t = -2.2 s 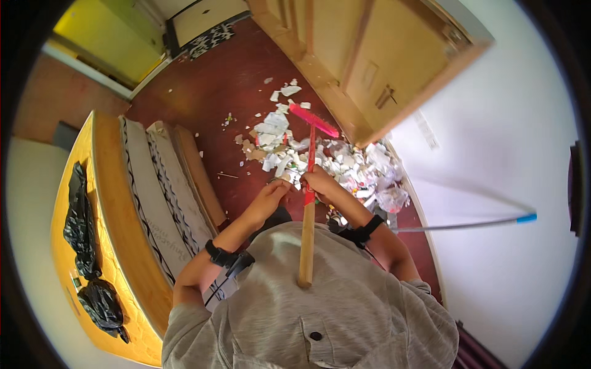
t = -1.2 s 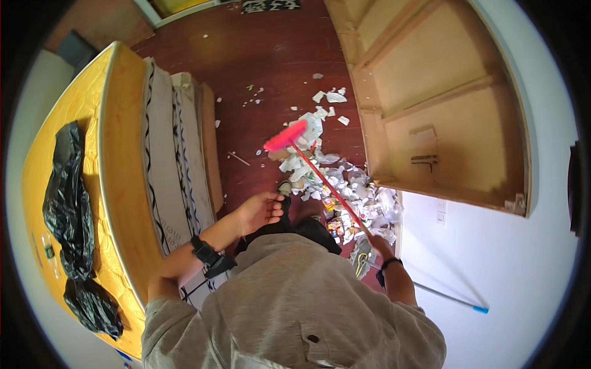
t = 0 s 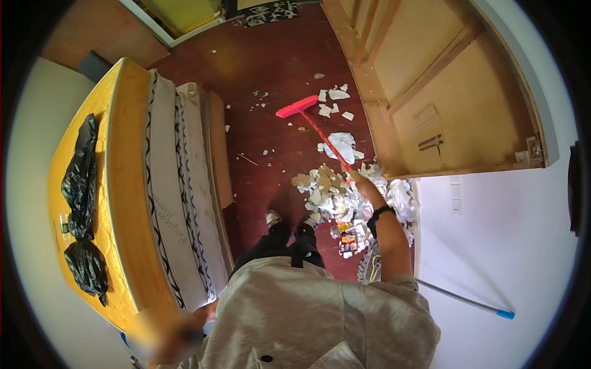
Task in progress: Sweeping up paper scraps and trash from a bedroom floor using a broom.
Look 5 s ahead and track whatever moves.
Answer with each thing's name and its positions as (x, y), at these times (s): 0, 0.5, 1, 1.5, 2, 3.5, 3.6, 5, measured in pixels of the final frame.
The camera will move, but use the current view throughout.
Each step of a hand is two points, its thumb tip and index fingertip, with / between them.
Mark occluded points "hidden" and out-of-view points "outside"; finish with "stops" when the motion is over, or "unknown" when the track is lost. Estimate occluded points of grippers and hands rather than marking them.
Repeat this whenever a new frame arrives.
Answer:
red broom with wooden handle: (325, 140) (337, 219) (308, 140) (297, 56) (345, 110) (182, 9) (178, 10) (171, 24)
left hand: (214, 315)/(218, 311) (227, 256)/(232, 261) (210, 171)/(216, 185) (208, 117)/(215, 130) (197, 80)/(201, 91) (198, 25)/(198, 33) (194, 29)/(195, 36) (175, 4)/(173, 6)
right hand: (352, 179)/(350, 170) (350, 301)/(352, 308) (317, 209)/(323, 224) (315, 93)/(315, 97) (374, 157)/(373, 160) (196, 7)/(195, 7) (190, 10)/(190, 9) (182, 35)/(186, 33)

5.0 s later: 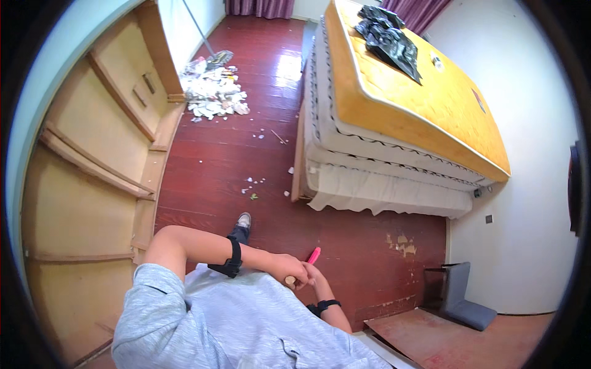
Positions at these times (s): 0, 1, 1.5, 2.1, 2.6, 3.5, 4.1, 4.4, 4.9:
red broom with wooden handle: (309, 263) (197, 152) (168, 68) (198, 61) (250, 132) (242, 93) (266, 104) (248, 81) (225, 45)
pile of paper scraps and trash: (212, 92) (212, 92) (212, 92) (212, 92) (212, 92) (212, 92) (212, 92) (212, 92) (216, 25)
left hand: (293, 287)/(297, 284) (178, 119)/(180, 119) (156, 62)/(156, 64) (162, 54)/(167, 55) outside (229, 38)/(242, 41) (229, 90)/(231, 89) (213, 72)/(214, 70) (200, 37)/(203, 34)
right hand: (297, 255)/(291, 261) (208, 153)/(206, 154) (172, 86)/(172, 88) (202, 85)/(202, 84) (250, 127)/(251, 128) (239, 89)/(240, 89) (250, 116)/(255, 117) (232, 93)/(234, 95) (214, 64)/(216, 65)

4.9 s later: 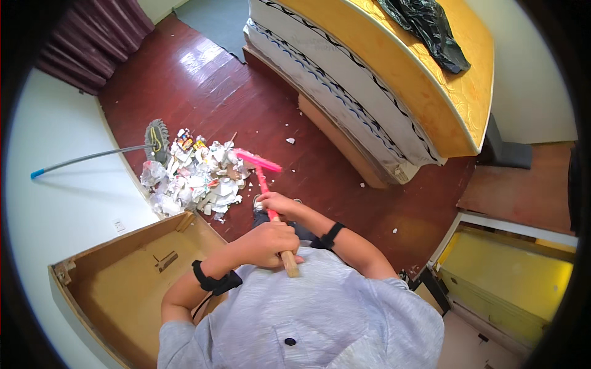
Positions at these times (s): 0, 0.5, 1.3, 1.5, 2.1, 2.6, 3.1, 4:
red broom with wooden handle: (265, 189) (364, 207) (328, 159) (334, 155) (282, 155) (156, 161) (160, 139) (228, 180)
pile of paper scraps and trash: (196, 177) (199, 176) (199, 176) (199, 176) (199, 176) (182, 181) (181, 178) (190, 180)
left hand: (297, 260)/(287, 251) (355, 225)/(355, 221) (350, 211)/(344, 204) (355, 216)/(345, 211) (271, 172)/(262, 174) (157, 180)/(151, 183) (175, 120)/(171, 130) (276, 192)/(264, 191)
right hand: (262, 207)/(256, 201) (350, 203)/(353, 204) (301, 179)/(303, 183) (307, 176)/(309, 181) (274, 157)/(276, 163) (176, 169)/(178, 172) (180, 148)/(183, 153) (234, 116)/(234, 117)

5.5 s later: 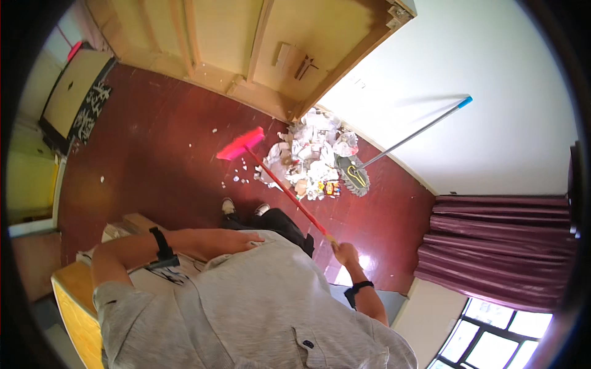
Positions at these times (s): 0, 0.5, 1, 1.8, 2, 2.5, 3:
red broom with wooden handle: (283, 188) (275, 196) (324, 191) (199, 133) (219, 132) (259, 136) (145, 106)
pile of paper scraps and trash: (309, 157) (309, 157) (313, 158) (251, 126) (251, 126) (251, 126) hidden
left hand: (254, 248)/(263, 238) (283, 290)/(291, 271) (283, 282)/(288, 259) (222, 236)/(214, 214) (212, 231)/(202, 207) (158, 188)/(159, 164) (102, 186)/(98, 163)
right hand: (334, 244)/(340, 251) (328, 203)/(335, 201) (388, 190)/(396, 189) (249, 140)/(253, 139) (276, 139)/(283, 140) (260, 117)/(269, 117) (212, 98)/(224, 93)

